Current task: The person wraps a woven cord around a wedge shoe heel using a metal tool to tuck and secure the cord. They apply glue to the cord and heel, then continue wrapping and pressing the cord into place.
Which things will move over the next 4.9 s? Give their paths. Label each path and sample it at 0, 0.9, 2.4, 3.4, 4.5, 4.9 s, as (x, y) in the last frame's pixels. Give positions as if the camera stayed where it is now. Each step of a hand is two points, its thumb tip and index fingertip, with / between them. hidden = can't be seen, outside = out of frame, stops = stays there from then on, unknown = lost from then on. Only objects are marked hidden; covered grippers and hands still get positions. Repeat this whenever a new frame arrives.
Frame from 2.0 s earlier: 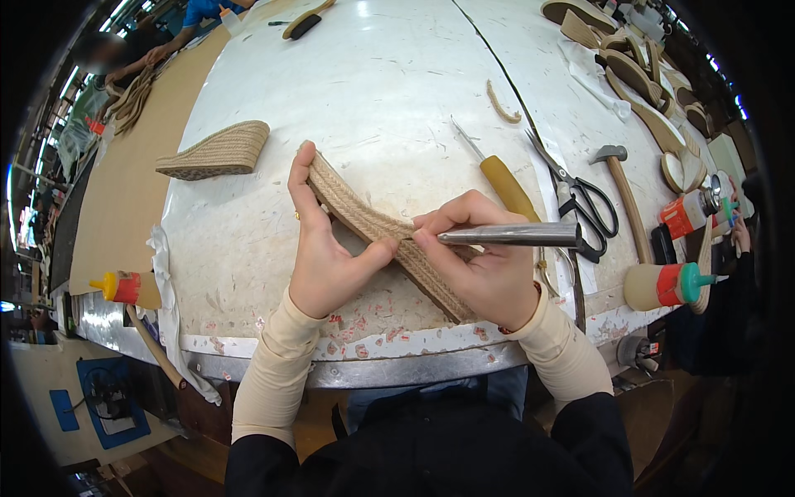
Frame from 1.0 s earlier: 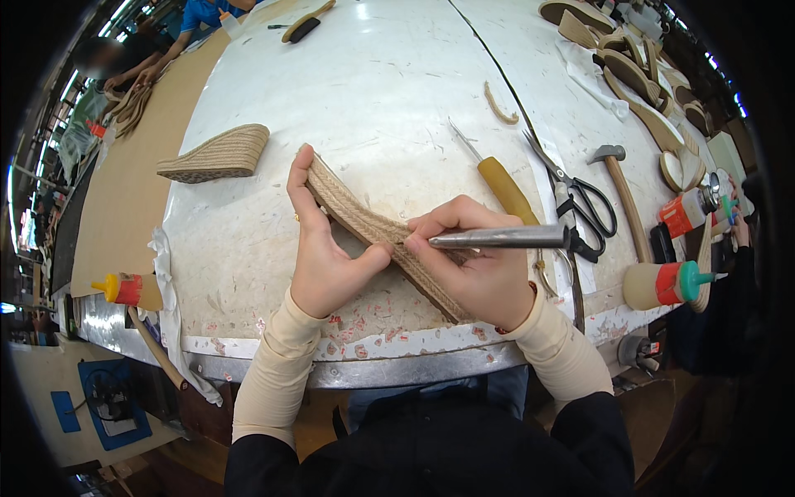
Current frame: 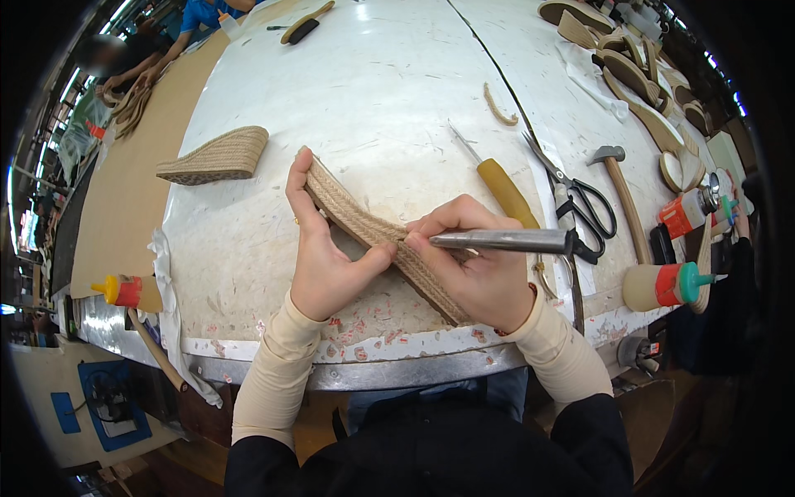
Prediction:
jute-wrapped wedge sole: (386, 241) (390, 242) (389, 243) (390, 241) (391, 228) (404, 233)
steel-handled pointed tool: (492, 240) (491, 188) (484, 191) (495, 195) (572, 159) (569, 176)
left hand: (386, 243)/(305, 149) (386, 239)/(306, 149) (385, 239)/(306, 150) (383, 235)/(306, 147) (360, 199)/(265, 150) (460, 280)/(452, 167)
right hand: (415, 240)/(429, 238) (414, 216)/(431, 203) (410, 223)/(426, 208) (415, 213)/(430, 208) (526, 142)/(533, 138) (512, 148)/(515, 143)

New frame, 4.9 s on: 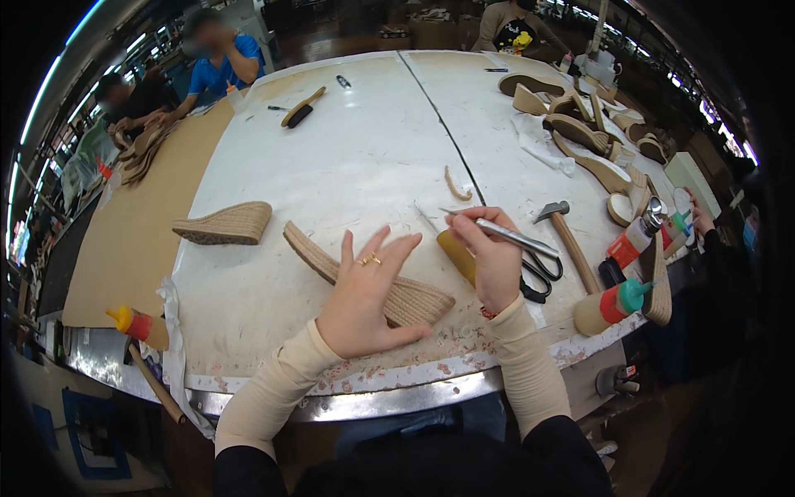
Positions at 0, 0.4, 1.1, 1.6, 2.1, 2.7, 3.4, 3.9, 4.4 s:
jute-wrapped wedge sole: (379, 288) (340, 267) (337, 270) (351, 273) (344, 269) stops
steel-handled pointed tool: (507, 234) (486, 256) (453, 269) (481, 256) (465, 254) (469, 294) (468, 281) (471, 285) (474, 286)
left hand: (425, 323)/(412, 237) (387, 306)/(378, 246) (386, 287)/(380, 264) (402, 298)/(393, 270) (395, 297)/(389, 270) (392, 294)/(388, 276) stops
right hand: (460, 218)/(463, 214) (427, 257)/(439, 251) (399, 276)/(407, 272) (423, 264)/(435, 254) (414, 276)/(426, 262) (412, 288)/(420, 285) stops

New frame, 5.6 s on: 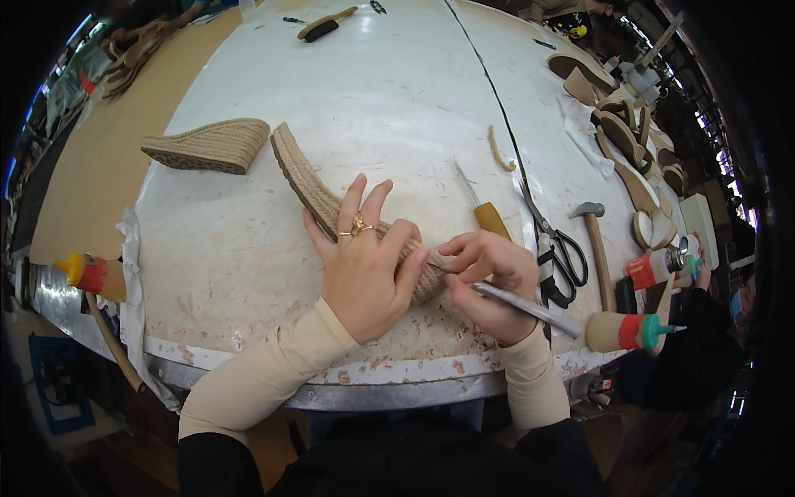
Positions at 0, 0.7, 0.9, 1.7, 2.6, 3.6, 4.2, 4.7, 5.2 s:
jute-wrapped wedge sole: (350, 227) (335, 219) stops
steel-handled pointed tool: (517, 304) (493, 320) (485, 323) (504, 307) (506, 282) (502, 307) (520, 281) (517, 280) (502, 290)
left hand: (417, 252)/(406, 244) (405, 263)/(406, 235) (406, 261)/(405, 237) (411, 261)/(405, 237) (404, 261)/(405, 240) (403, 258)/(405, 237) (400, 248)/(408, 229) (418, 251)/(407, 251) (396, 256)/(405, 229)
right hand: (455, 277)/(473, 283) (430, 277)/(448, 281) (427, 277)/(445, 283) (434, 270)/(455, 276) (432, 258)/(447, 265) (431, 268)/(450, 273) (449, 260)/(467, 263) (446, 265)/(466, 266) (434, 262)/(450, 266)

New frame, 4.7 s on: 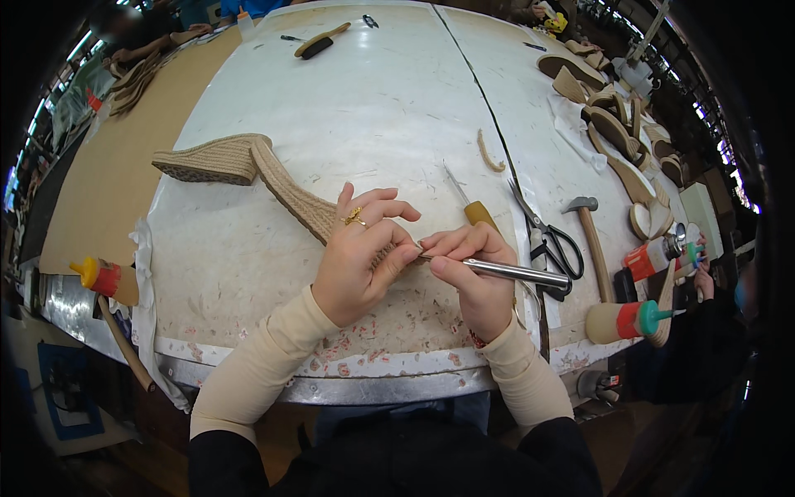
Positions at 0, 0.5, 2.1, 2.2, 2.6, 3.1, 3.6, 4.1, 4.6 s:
jute-wrapped wedge sole: (328, 220) (333, 222) (341, 226) (359, 228) (375, 262) (384, 266) stops
steel-handled pointed tool: (504, 271) (492, 282) (551, 239) (556, 240) (569, 239) (554, 254) (457, 240) (452, 272) (451, 270)
left hand: (409, 248)/(399, 249) (390, 255)/(398, 229) (376, 280)/(417, 220) (382, 284)/(406, 213) (354, 324)/(300, 247) (355, 281)/(361, 247) (353, 274)/(366, 255) stops
right hand: (435, 260)/(454, 260) (425, 258)/(441, 261) (508, 221)/(516, 224) (518, 220)/(526, 225) (536, 215)/(543, 219) (503, 223)/(519, 223) (390, 266)/(404, 241) (383, 277)/(403, 264) (381, 276)/(397, 266)

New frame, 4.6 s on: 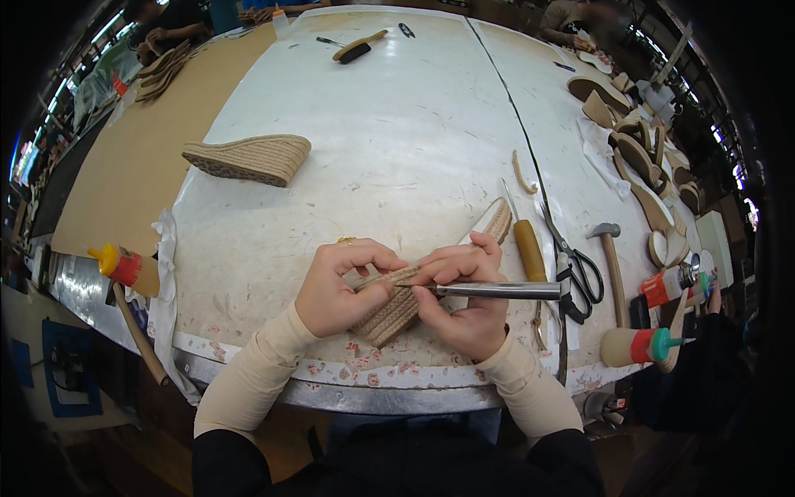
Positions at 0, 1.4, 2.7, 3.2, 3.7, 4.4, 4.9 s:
jute-wrapped wedge sole: (422, 278) (427, 274) (423, 276) (415, 275) (468, 287) (646, 427) hidden
steel-handled pointed tool: (488, 290) (545, 245) (567, 228) (551, 243) (534, 232) (660, 476) outside
left hand: (385, 287)/(402, 269) (442, 276)/(447, 254) (430, 235)/(441, 237) (373, 229)/(373, 215) (435, 270)/(433, 244) (415, 232)/(416, 221) (408, 230)/(411, 220)
right hand: (419, 290)/(438, 282) (477, 260)/(498, 250) (518, 230)/(534, 223) (523, 202)/(524, 199) (502, 227)/(511, 219) (669, 429)/(695, 414) (668, 496)/outside

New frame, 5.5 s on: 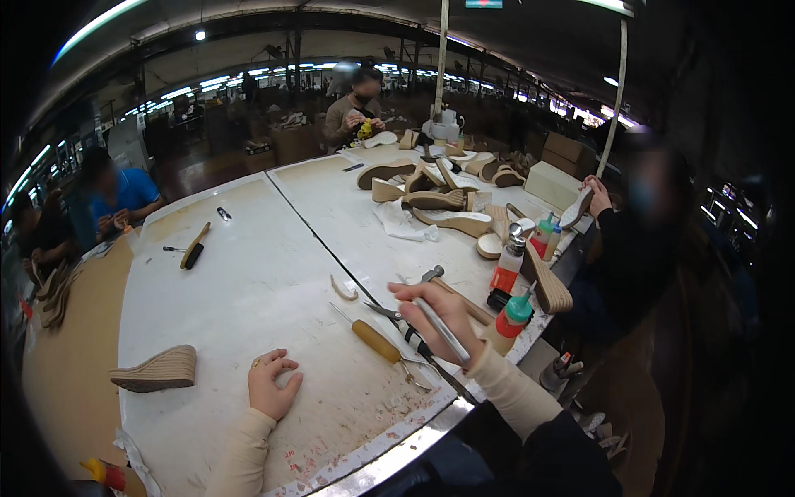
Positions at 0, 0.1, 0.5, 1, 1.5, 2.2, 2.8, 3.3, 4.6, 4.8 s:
steel-handled pointed tool: (437, 323) (405, 289) (422, 227) (474, 222) (456, 225) (327, 287) (364, 326) (337, 338) (334, 384) (335, 383)
jute-wrapped wedge sole: (455, 222) (455, 222) (455, 222) (451, 222) (444, 223) (300, 281) (291, 360) (306, 379) (294, 376) (295, 377)
left hand: (299, 377)/(294, 368) (301, 375)/(292, 361) (305, 374)/(289, 354) (306, 377)/(290, 358) (307, 375)/(290, 357) (284, 354)/(275, 340) (292, 366)/(292, 341) (291, 385)/(300, 361) (289, 429)/(287, 388) (288, 429)/(290, 390)
right hand: (404, 306)/(401, 297) (374, 276)/(369, 275) (421, 221)/(428, 218) (472, 223)/(484, 214) (447, 226)/(463, 220) (317, 287)/(325, 263) (335, 312)/(318, 329) (299, 360)/(295, 350) (305, 414)/(309, 400) (304, 410)/(310, 397)

